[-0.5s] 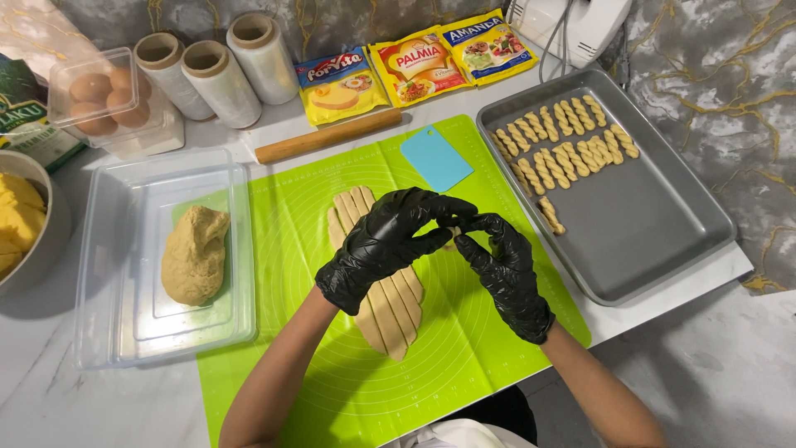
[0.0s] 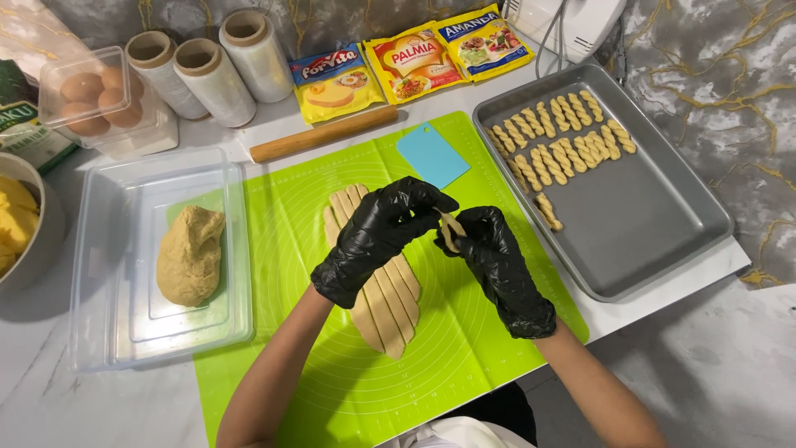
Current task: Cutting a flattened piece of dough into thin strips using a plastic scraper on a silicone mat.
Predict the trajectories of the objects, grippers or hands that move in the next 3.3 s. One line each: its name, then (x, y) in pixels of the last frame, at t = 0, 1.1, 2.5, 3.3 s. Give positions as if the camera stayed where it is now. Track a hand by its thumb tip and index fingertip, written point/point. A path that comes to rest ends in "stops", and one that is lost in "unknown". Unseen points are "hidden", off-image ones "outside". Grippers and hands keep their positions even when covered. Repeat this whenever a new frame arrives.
left hand: (443, 212)/(453, 198) (440, 244)/(455, 211) (442, 243)/(438, 220) (429, 235)/(426, 227)
right hand: (458, 237)/(461, 216) (465, 239)/(470, 230) (462, 244)/(468, 223) (447, 179)/(470, 146)

